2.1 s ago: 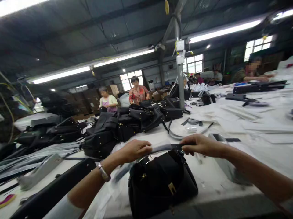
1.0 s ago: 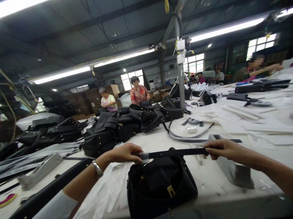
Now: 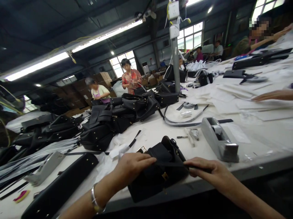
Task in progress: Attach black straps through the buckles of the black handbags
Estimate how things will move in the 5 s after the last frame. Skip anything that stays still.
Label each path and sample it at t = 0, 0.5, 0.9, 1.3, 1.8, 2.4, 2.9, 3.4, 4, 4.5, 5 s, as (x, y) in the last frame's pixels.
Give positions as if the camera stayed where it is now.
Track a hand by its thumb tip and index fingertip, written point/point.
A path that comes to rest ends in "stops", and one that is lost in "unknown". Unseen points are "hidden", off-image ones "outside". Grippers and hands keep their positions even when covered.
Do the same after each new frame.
black handbag with gold clasp: (158, 170) (158, 170) (158, 180) (156, 168) (151, 173) (150, 172) (151, 175) (154, 176) (157, 179) stops
black strap in clear plastic sleeve: (130, 164) (130, 168) (134, 161) (130, 163) (130, 158) (133, 157) (132, 163) (139, 158) (139, 152) (147, 150) (149, 147)
left hand: (147, 162)/(156, 159) (146, 172)/(156, 167) (173, 159)/(172, 162) (171, 140)/(163, 148) (175, 142)/(166, 146) (173, 144)/(167, 149) (176, 147)/(169, 151) (179, 155)/(178, 147) (179, 156)/(177, 151) stops
right hand: (189, 171)/(183, 166) (196, 178)/(193, 175) (178, 156)/(174, 152) (174, 146)/(168, 139) (175, 148)/(175, 142) (174, 150)/(172, 143) (174, 152)/(172, 144) (178, 152)/(176, 148) (182, 150)/(182, 153) (198, 155)/(199, 161) (192, 154)/(188, 146)

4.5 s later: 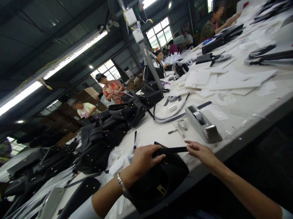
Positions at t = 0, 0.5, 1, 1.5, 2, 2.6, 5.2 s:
black handbag with gold clasp: (157, 182) (157, 182) (154, 179) (159, 176) (164, 173) (158, 177) hidden
black strap in clear plastic sleeve: (137, 158) (137, 156) (138, 150) (143, 146) (148, 142) (137, 155) hidden
left hand: (164, 156)/(163, 150) (164, 155)/(163, 149) (164, 149)/(159, 151) unknown
right hand: (185, 147)/(188, 152) (178, 149)/(174, 141) (165, 154)/(164, 151) unknown

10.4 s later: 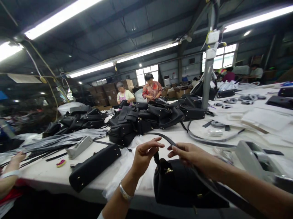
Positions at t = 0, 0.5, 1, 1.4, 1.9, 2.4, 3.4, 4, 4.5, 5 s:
black handbag with gold clasp: (185, 186) (182, 188) (179, 183) (173, 180) (170, 180) (170, 180) (178, 180) (180, 181) (177, 180) (186, 185)
black strap in clear plastic sleeve: (224, 192) (210, 191) (201, 184) (212, 183) (213, 181) (219, 176) (182, 153) (189, 153) (182, 150) (167, 140)
left hand: (159, 147)/(163, 146) (168, 166)/(173, 166) (164, 154)/(162, 141) (153, 147)/(153, 140) (156, 151)/(156, 142) (149, 148)/(148, 141) (177, 155)/(175, 148) (183, 157)/(182, 143) (162, 139)/(166, 140) (173, 146)/(175, 145)
right hand: (170, 147)/(170, 155) (158, 153)/(161, 159) (160, 143)/(164, 150) (174, 148)/(174, 159) (172, 150)/(176, 161) (179, 158)/(184, 168) (186, 117)/(173, 122) (201, 112)/(184, 113) unknown

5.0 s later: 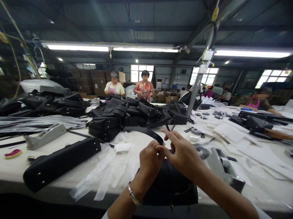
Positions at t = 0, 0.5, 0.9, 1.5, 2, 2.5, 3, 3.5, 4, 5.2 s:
black handbag with gold clasp: (172, 186) (164, 184) (168, 182) (168, 180) (166, 182) (168, 180) (165, 181) (165, 180) (164, 183) (154, 182)
black strap in clear plastic sleeve: (158, 140) (174, 147) (177, 147) (177, 149) (175, 151) (177, 153) (185, 151) (174, 156) (166, 158) (168, 150)
left hand: (163, 146)/(164, 146) (170, 152)/(172, 157) (171, 155)/(173, 155) (169, 151)/(172, 149) (170, 154)/(169, 145) (169, 155)/(168, 151) (164, 166)/(163, 152) (164, 164)/(162, 155) (156, 157)/(155, 158) (144, 153)/(142, 145)
right hand: (162, 146)/(161, 131) (184, 134)/(181, 134) (182, 139)/(179, 137) (176, 148)/(171, 147) (173, 152)/(169, 150) (185, 143)/(183, 145) (227, 121)/(214, 125) (171, 151)/(179, 162) (164, 166)/(160, 159) (154, 134)/(156, 139)

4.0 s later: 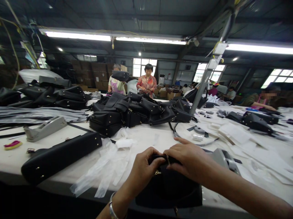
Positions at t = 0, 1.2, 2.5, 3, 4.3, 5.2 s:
black handbag with gold clasp: (172, 187) (166, 192) (169, 187) (168, 186) (170, 180) (192, 186)
black strap in clear plastic sleeve: (173, 159) (182, 155) (159, 160) (158, 155) (179, 152) (194, 141)
left hand: (163, 158)/(162, 159) (150, 154)/(147, 144) (160, 178)/(155, 169) (157, 173)/(153, 166) (149, 168)/(150, 163) (176, 148)/(175, 146)
right hand: (172, 168)/(167, 160) (165, 135)/(166, 141) (159, 168)/(165, 176) (154, 167)/(162, 174) (170, 163)/(165, 162) (184, 143)/(173, 144)

